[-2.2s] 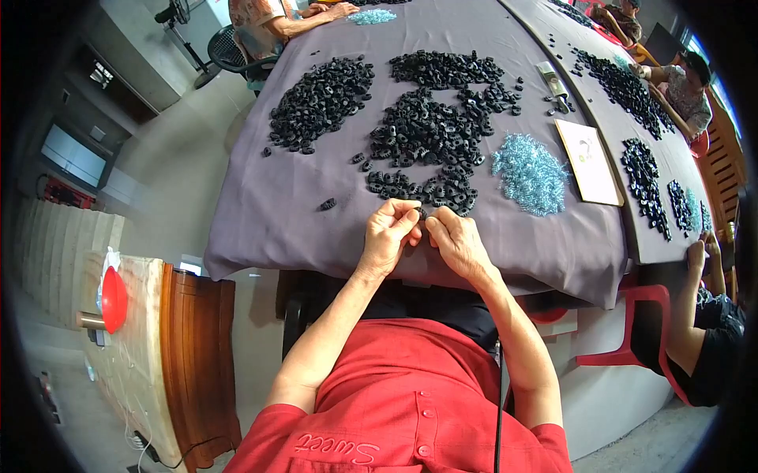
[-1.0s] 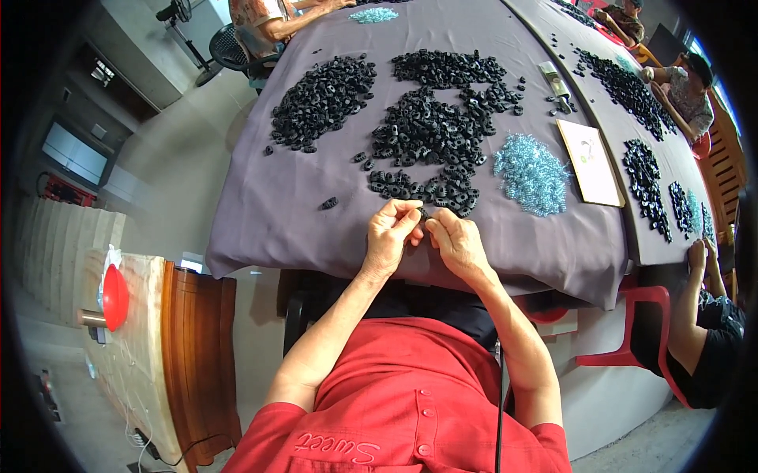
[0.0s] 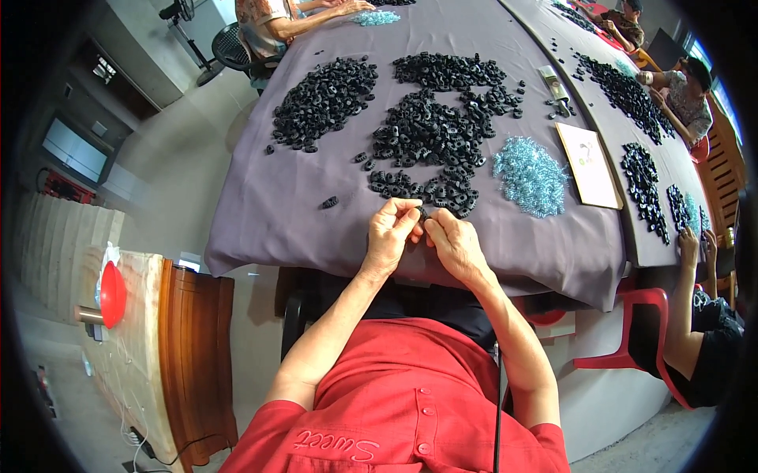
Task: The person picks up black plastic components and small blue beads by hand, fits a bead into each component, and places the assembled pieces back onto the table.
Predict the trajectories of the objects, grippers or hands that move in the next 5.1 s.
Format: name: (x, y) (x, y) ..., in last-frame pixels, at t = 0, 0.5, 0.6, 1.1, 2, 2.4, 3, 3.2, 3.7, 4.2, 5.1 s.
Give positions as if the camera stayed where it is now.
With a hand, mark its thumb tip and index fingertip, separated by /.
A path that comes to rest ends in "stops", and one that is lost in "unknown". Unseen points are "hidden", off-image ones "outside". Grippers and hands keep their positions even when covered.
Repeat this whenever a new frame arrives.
black plastic component: (423, 213) (424, 213) (423, 214) (422, 212) (429, 222) (430, 223) (431, 222) (432, 222) (427, 220) (375, 214) (303, 207)
left hand: (416, 210)/(418, 203) (417, 210)/(420, 204) (417, 210)/(420, 204) (415, 208)/(417, 202) (423, 215)/(430, 202) (422, 217)/(429, 203) (422, 214)/(427, 201) (422, 216)/(428, 203) (420, 213)/(422, 203) (354, 194)/(348, 185) (310, 207)/(308, 190)
right hand: (431, 221)/(433, 227) (433, 218)/(431, 227) (433, 217)/(431, 230) (427, 223)/(430, 228) (419, 239)/(426, 211) (418, 239)/(424, 212) (419, 233)/(424, 212) (420, 233)/(426, 214) (418, 233)/(421, 207) (427, 225)/(430, 208) (434, 222)/(432, 213)

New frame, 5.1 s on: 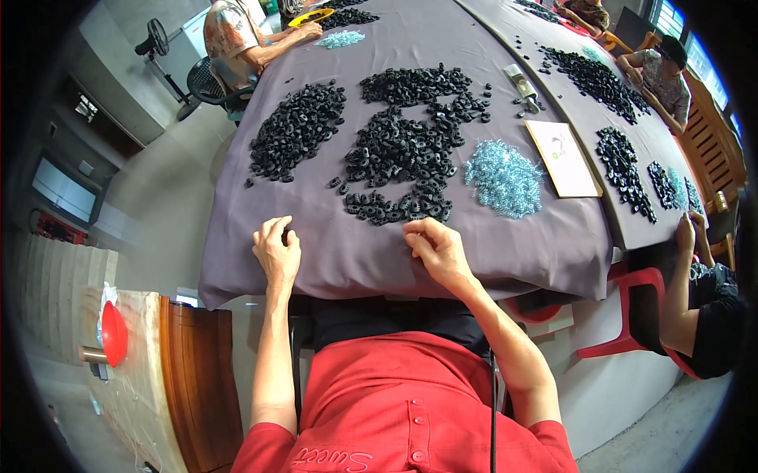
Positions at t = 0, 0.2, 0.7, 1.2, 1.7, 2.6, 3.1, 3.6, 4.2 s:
small blue bead: hidden hidden hidden hidden hidden (442, 205) (412, 225) hidden hidden
left hand: (292, 234)/(289, 219) (293, 234)/(290, 219) (297, 231)/(296, 218) (310, 227)/(311, 214) (426, 200)/(426, 195) (399, 212)/(410, 208) (394, 218)/(398, 216) (401, 219)/(402, 221) (397, 219)/(401, 221)
right hand: (411, 237)/(408, 229) (455, 210)/(455, 202) (476, 202)/(476, 196) (469, 207)/(468, 199) (475, 210)/(467, 195) (450, 210)/(448, 203) (419, 231)/(417, 226) (417, 233)/(421, 229) (414, 235)/(420, 231)

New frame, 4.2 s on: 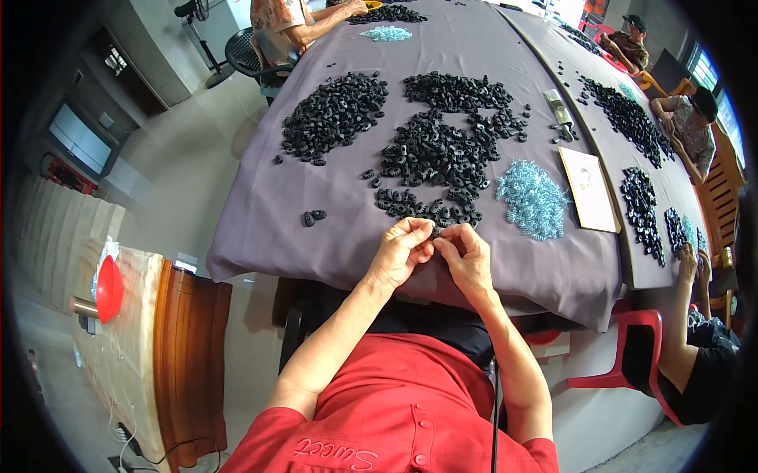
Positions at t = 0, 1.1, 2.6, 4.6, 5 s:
right hand: (439, 240)/(446, 237) (444, 199)/(442, 195) (444, 241)/(447, 242) (442, 239)/(440, 249) (434, 254)/(443, 227)

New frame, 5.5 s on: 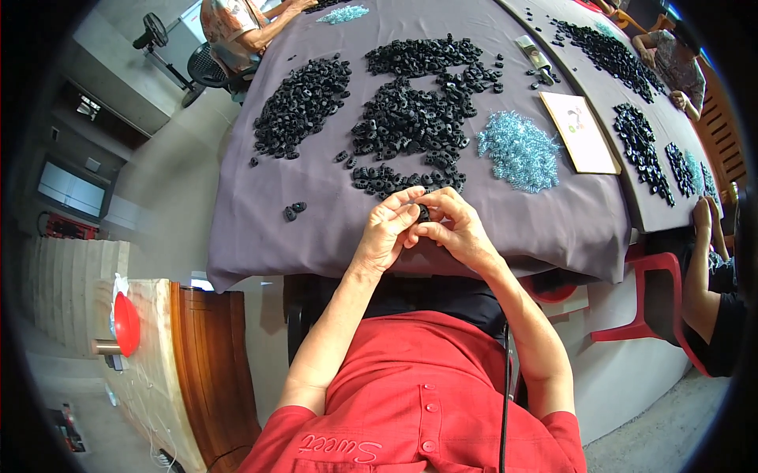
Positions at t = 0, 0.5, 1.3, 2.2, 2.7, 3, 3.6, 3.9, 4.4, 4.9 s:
right hand: (419, 229)/(418, 201) (415, 231)/(416, 203) (414, 228)/(417, 204) (416, 227)/(416, 199) (414, 227)/(419, 204) (413, 225)/(419, 206) (416, 227)/(415, 199) (495, 186)/(496, 171) (504, 186)/(502, 174) (493, 185)/(492, 171)

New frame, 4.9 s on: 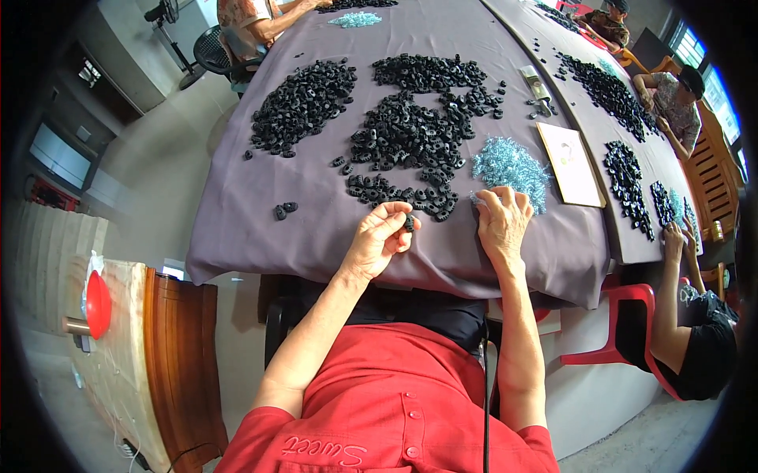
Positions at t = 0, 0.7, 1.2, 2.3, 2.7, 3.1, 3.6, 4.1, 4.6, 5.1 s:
black plastic component: (409, 222) hidden hidden hidden hidden hidden hidden hidden (294, 206) (279, 207)
left hand: (401, 212)/(408, 208) (417, 206)/(417, 210) (475, 198)/(473, 190) (480, 195)/(481, 198) (475, 188)/(469, 199) (482, 191)/(471, 203) (474, 186)/(467, 202) (334, 205)/(343, 194) (288, 208)/(288, 198) (282, 211)/(279, 201)

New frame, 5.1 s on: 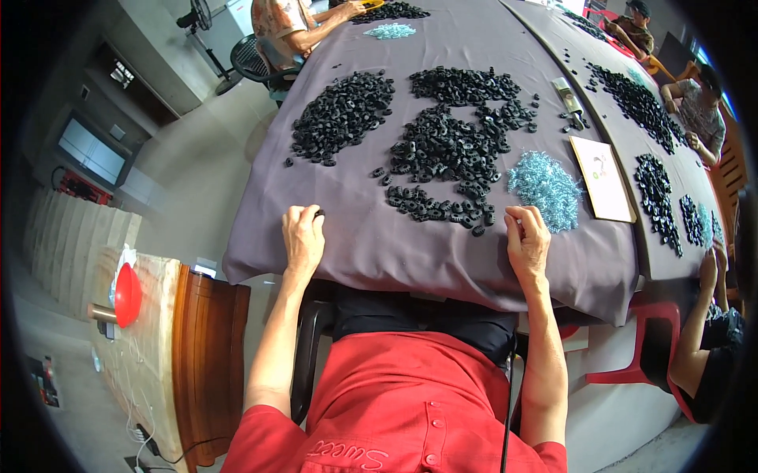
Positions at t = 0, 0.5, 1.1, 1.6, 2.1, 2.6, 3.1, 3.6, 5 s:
black plastic component: hidden hidden (408, 188) (452, 225) (458, 234) (455, 235) (424, 215) (430, 216) (472, 226)
left hand: (322, 218)/(319, 208) (376, 201)/(378, 193) (414, 190)/(411, 183) (451, 229)/(452, 211) (457, 241)/(457, 229) (457, 241)/(455, 232) (428, 220)/(423, 209) (430, 221)/(427, 213) (466, 226)/(471, 215)

